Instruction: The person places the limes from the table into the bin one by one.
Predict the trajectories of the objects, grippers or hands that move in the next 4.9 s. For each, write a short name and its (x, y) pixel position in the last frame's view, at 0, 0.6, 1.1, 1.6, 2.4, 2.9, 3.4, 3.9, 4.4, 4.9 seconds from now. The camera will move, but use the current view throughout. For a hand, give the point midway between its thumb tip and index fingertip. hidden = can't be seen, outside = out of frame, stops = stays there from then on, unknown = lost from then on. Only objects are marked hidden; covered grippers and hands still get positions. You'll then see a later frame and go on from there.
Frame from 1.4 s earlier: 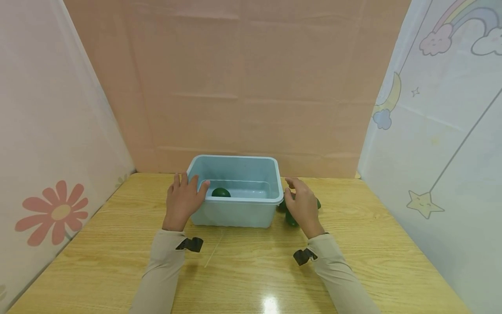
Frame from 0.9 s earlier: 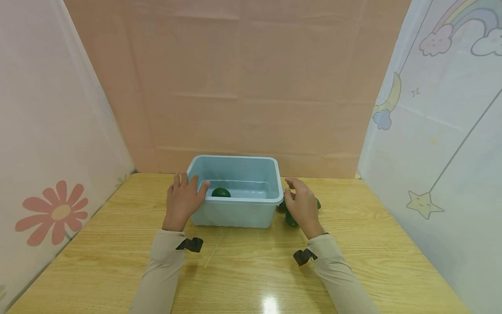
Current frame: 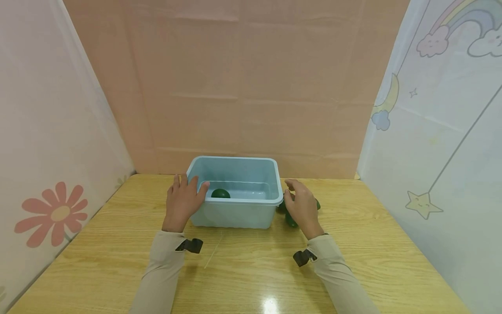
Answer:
right hand: (290, 187) (290, 187) (289, 188) (289, 189) (288, 191) (288, 192) (288, 194) (289, 196) stops

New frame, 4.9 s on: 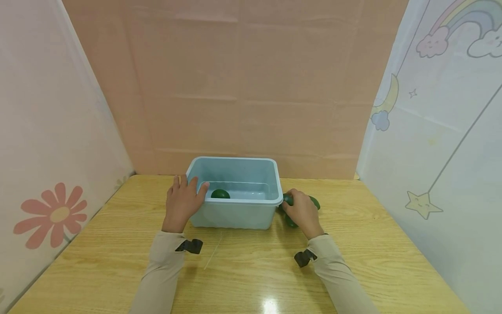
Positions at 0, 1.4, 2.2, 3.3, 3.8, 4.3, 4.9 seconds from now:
right hand: (289, 200) (289, 212) stops

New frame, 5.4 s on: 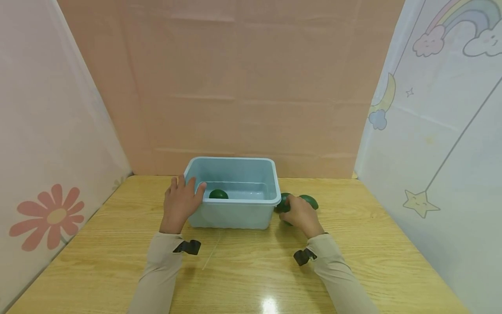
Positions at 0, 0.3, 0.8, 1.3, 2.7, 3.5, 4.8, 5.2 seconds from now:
right hand: (288, 212) (288, 211) (288, 209) (288, 208) (287, 204) (286, 201) stops

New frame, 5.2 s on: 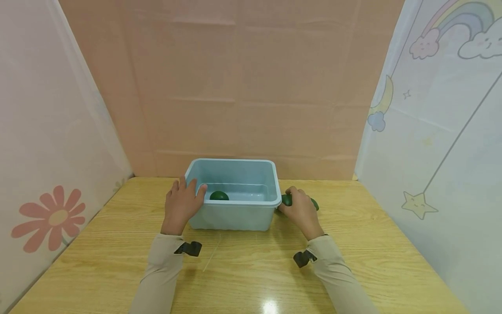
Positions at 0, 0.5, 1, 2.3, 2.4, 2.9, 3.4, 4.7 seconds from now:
right hand: (287, 200) (287, 199) (287, 198) (287, 194) (287, 194) (287, 192) stops

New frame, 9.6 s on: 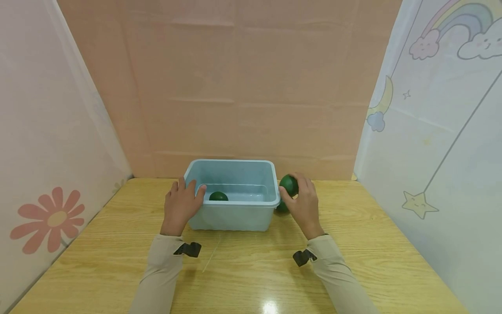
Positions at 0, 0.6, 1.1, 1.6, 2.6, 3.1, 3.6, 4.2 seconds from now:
dark green lime: (289, 185) (288, 184) (288, 184) (286, 181) (272, 184) (268, 188) (266, 188) hidden
right hand: (289, 182) (288, 181) (288, 181) (285, 180) (272, 186) (268, 189) (266, 189) (264, 192)

